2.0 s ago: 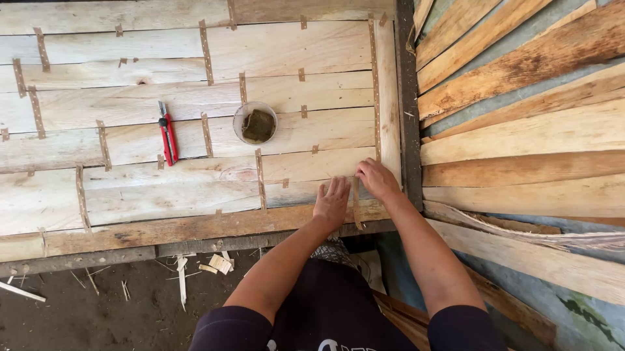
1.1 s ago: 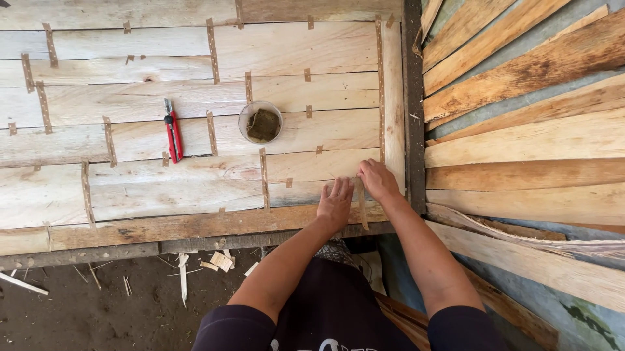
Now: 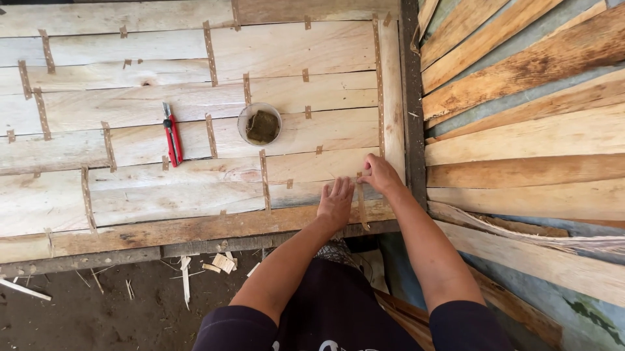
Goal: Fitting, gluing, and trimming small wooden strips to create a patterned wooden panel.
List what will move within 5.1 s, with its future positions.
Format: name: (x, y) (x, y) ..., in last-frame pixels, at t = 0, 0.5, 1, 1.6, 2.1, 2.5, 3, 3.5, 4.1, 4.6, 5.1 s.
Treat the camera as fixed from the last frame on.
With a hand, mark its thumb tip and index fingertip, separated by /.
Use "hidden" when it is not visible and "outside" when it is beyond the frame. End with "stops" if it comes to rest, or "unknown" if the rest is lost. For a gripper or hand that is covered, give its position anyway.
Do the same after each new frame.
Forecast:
brown paper tape strip: (362, 205) (362, 204) (363, 202) (340, 188) (319, 175) (318, 191) (310, 177) (269, 177) (261, 203) (268, 172) (264, 136)
left hand: (352, 215)/(352, 182) (358, 208)/(350, 193) (369, 222)/(369, 229) (406, 247)/(397, 240) (321, 193)/(317, 197) (320, 199)/(316, 199) (316, 192)/(314, 194) (281, 193)/(282, 199) (263, 207)/(264, 206) (263, 190)/(267, 194) (262, 147)/(261, 153)
right hand: (356, 181)/(368, 168) (355, 182)/(367, 167) (359, 182)/(370, 170) (357, 185)/(371, 169) (363, 184)/(375, 169) (359, 182)/(374, 170) (362, 171)/(375, 170) (335, 198)/(340, 198) (303, 241)/(298, 241) (298, 208)/(298, 205) (286, 147)/(294, 142)

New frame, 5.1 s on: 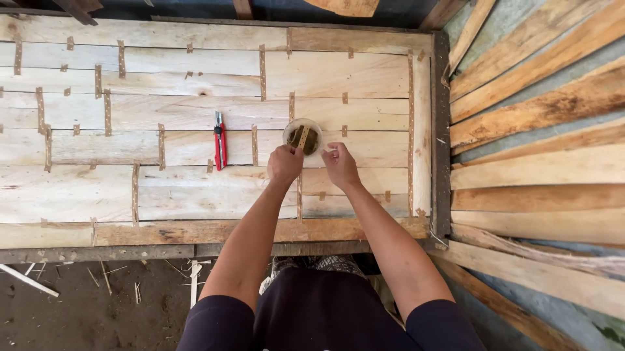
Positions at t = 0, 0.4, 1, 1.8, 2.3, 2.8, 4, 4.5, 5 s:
brown paper tape strip: (302, 139) (305, 137) (303, 153) (344, 213) (355, 232) (354, 234) (356, 235) (356, 239) hidden
left hand: (299, 150)/(296, 156) (301, 147)/(293, 156) (298, 165)/(298, 174) (337, 231)/(336, 235) (351, 245)/(348, 251) (352, 246)/(349, 251) (351, 248)/(351, 253) (352, 249)/(351, 254) (385, 270)/(379, 267)
right hand: (322, 152)/(327, 148) (298, 144)/(320, 132) (303, 133)/(319, 134) (352, 197)/(354, 198) (357, 213)/(360, 214) (358, 214)/(361, 215) (357, 214)/(363, 212) (353, 223)/(363, 211) (352, 223)/(363, 205)

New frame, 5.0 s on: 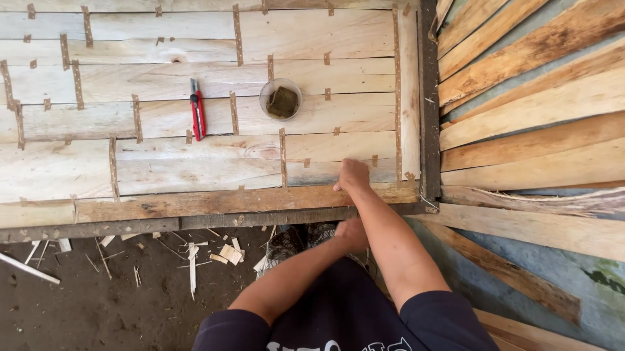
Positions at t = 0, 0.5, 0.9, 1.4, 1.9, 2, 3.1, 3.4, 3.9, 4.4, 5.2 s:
brown paper tape strip: hidden hidden hidden (325, 192) (316, 186) (317, 185) (310, 165) (311, 168) (314, 173) (295, 151) (290, 103)
left hand: (369, 235)/(363, 233) (321, 209)/(322, 198) (318, 212)/(318, 201) (317, 206)/(316, 195) (311, 194)/(308, 191) (312, 192)/(307, 194) (315, 177)/(309, 178) (316, 183)/(313, 182) (308, 179)/(308, 180) (294, 154)/(296, 157) (280, 114)/(279, 117)
right hand: (336, 191)/(347, 172) (339, 190)/(350, 181) (337, 189)/(349, 180) (338, 191)/(352, 181) (337, 170)/(353, 180) (337, 169)/(352, 180) (343, 185)/(357, 180) (342, 196)/(355, 178) (340, 192)/(356, 178) (299, 148)/(302, 149) (290, 109)/(311, 93)

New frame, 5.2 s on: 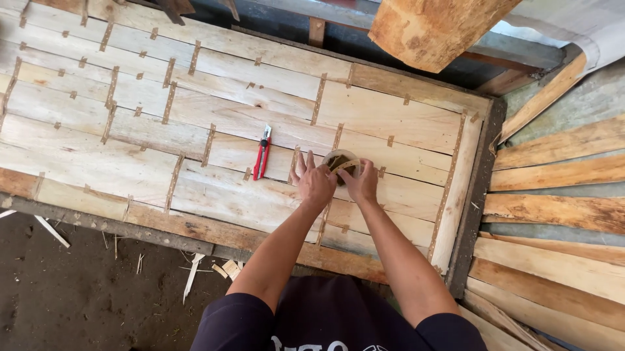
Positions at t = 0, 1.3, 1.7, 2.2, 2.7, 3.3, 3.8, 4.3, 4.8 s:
brown paper tape strip: (342, 166) (335, 175) (331, 185) (321, 195) (246, 174) (210, 161) (212, 154) (222, 131) (224, 125)
left hand: (332, 176)/(329, 177) (335, 188)/(333, 189) (320, 202)/(318, 203) (310, 212)/(308, 211) (231, 191)/(230, 189) (192, 171)/(194, 171) (195, 163)/(198, 164) (215, 142)/(218, 149) (219, 135)/(221, 142)
right hand: (340, 171)/(363, 160) (338, 165)/(353, 164) (356, 160)/(362, 158) (334, 180)/(334, 177) (257, 159)/(260, 157) (227, 140)/(229, 145) (227, 142)/(232, 142) (223, 116)/(230, 116) (228, 111)/(234, 111)

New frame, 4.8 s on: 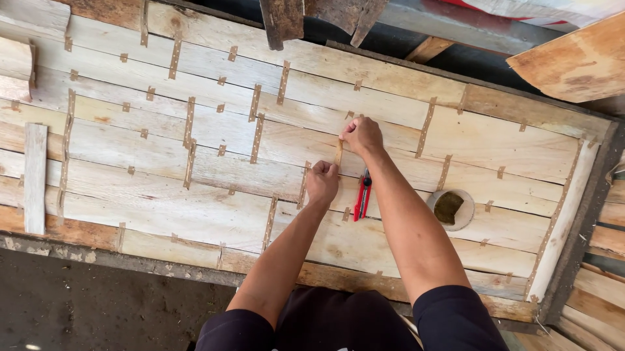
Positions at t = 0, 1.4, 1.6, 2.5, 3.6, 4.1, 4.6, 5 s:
red utility knife: (362, 195) (362, 195) (362, 195) (362, 195) (362, 195) (372, 180) (380, 184) (380, 184)
brown paper tape strip: (338, 153) (336, 152) (340, 153) hidden (296, 177) (304, 205) (318, 254) (332, 279)
left hand: (335, 165)/(336, 172) (334, 161)/(333, 171) (344, 164)/(339, 168) (358, 186)/(353, 188) (294, 189)/(295, 195) (298, 215)/(298, 219) (312, 263)/(311, 267) (327, 287)/(323, 286)
right hand: (340, 136)/(347, 136) (337, 140)/(352, 131) (335, 140)/(351, 131) (334, 142)/(350, 131) (345, 132)/(353, 130) (365, 203)/(381, 187) (346, 264)/(351, 264) (346, 298)/(352, 294)

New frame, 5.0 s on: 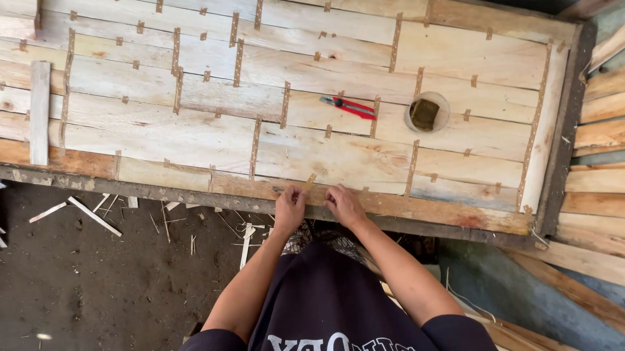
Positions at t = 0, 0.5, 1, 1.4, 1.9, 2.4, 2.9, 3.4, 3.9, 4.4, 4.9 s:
brown paper tape strip: (309, 184) (300, 177) (292, 177) (296, 181) (296, 183) (296, 181) hidden hidden hidden hidden hidden
left hand: (303, 192)/(301, 193) (298, 186)/(298, 191) (291, 189)/(293, 191) (293, 190)/(294, 194) (294, 191)/(296, 199) (295, 191)/(289, 200) (288, 193)/(293, 170) (292, 199)/(294, 188) (294, 196)/(294, 186) (293, 199)/(293, 190) (293, 196)/(293, 182)
right hand: (324, 204)/(329, 199) (319, 193)/(323, 189) (312, 171)/(302, 164) (305, 182)/(302, 167) (302, 189)/(307, 167) stops

